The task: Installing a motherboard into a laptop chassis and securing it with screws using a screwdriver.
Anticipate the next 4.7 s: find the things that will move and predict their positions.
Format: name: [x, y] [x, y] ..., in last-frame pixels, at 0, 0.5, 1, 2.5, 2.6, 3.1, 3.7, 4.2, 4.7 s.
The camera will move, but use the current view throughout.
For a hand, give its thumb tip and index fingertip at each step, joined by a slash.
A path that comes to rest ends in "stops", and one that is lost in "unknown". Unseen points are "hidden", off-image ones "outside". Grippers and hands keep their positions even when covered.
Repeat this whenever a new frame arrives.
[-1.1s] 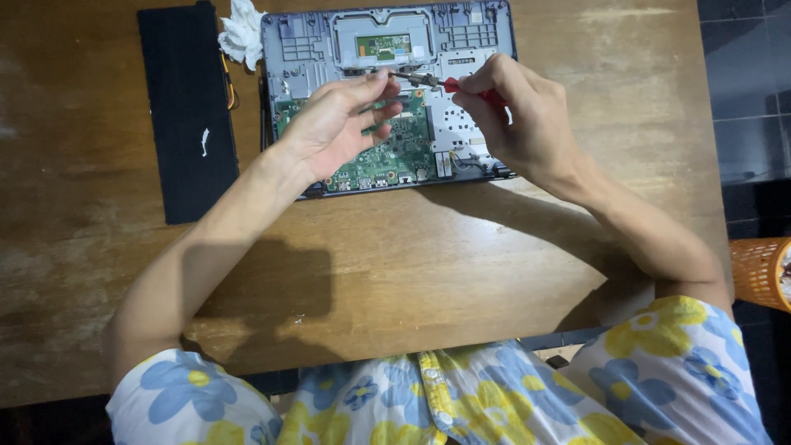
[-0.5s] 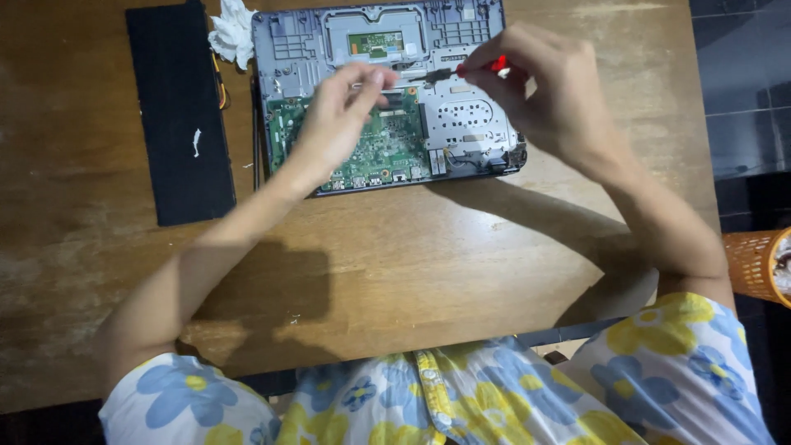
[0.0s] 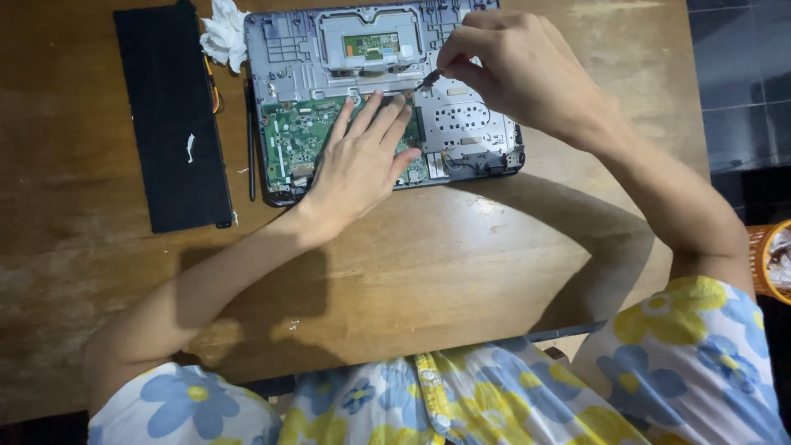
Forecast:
red-handled screwdriver: [447, 67] [434, 72] [425, 75] [418, 76] [417, 77] [419, 72] [426, 66] [427, 61] [425, 67]
right hand: [445, 66]/[446, 70] [434, 66]/[438, 67] [425, 66]/[438, 62] [414, 70]/[428, 66] [412, 75]/[434, 69] [418, 77]/[441, 60] [423, 74]/[440, 48] [423, 76]/[429, 59] [423, 85]/[442, 67]

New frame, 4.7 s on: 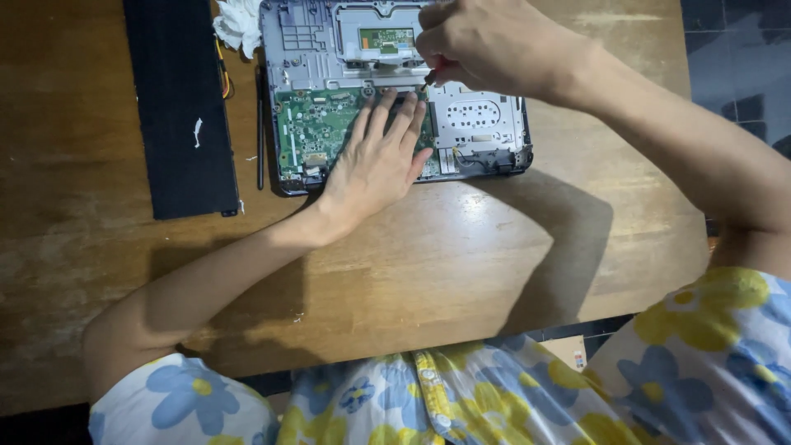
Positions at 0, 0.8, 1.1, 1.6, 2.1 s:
red-handled screwdriver: [440, 66] [442, 63] [440, 70] [440, 74] [453, 82]
left hand: [432, 152]/[420, 100] [431, 152]/[421, 107] [432, 151]/[422, 109] [432, 151]/[422, 110] [400, 88]/[397, 65]
right hand: [436, 83]/[458, 66] [442, 58]/[454, 62] [426, 66]/[453, 48] [427, 77]/[477, 56] [454, 83]/[464, 97]

